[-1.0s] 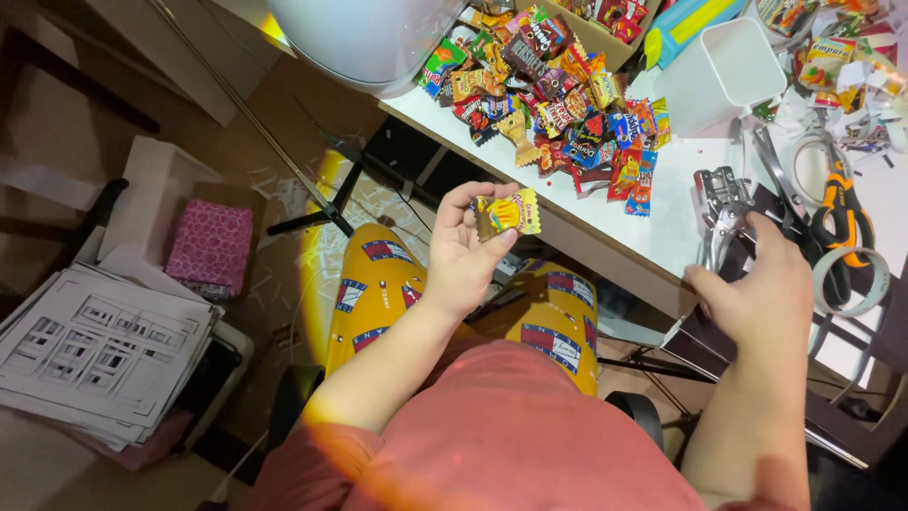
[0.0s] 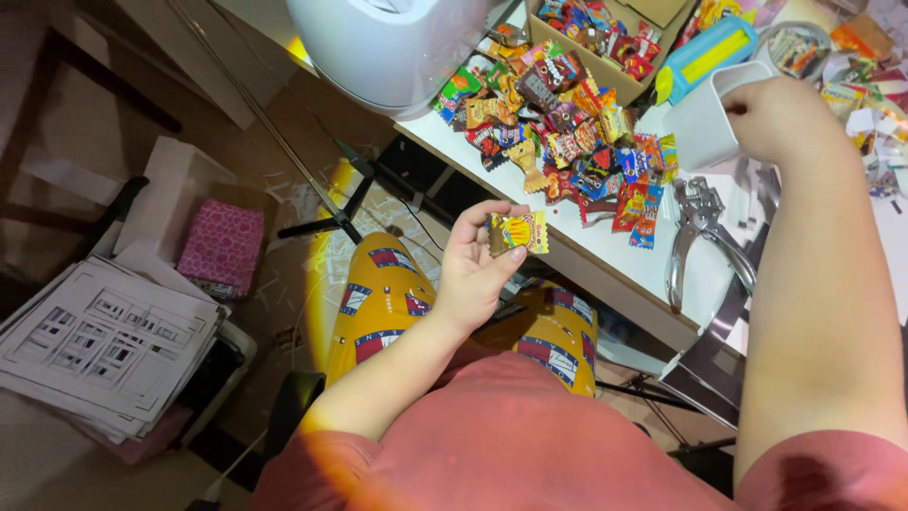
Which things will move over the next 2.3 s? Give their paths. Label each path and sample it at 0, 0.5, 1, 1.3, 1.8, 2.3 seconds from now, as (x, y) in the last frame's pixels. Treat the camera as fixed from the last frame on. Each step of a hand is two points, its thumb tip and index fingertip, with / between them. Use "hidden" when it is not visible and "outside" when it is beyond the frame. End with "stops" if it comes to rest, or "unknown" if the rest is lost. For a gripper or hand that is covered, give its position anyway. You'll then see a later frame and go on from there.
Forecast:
small yellow and brown snack packet: (518, 233) (528, 233) (522, 228) (519, 226) (525, 238) (525, 263)
left hand: (524, 252)/(509, 211) (534, 252)/(519, 212) (528, 246)/(512, 209) (525, 244)/(507, 208) (529, 254)/(511, 216) (534, 276)/(519, 243)
right hand: (736, 127)/(715, 114) (700, 149)/(701, 137) (698, 154)/(703, 140) (757, 103)/(740, 113) (561, 237)/(559, 233) (555, 263)/(546, 262)

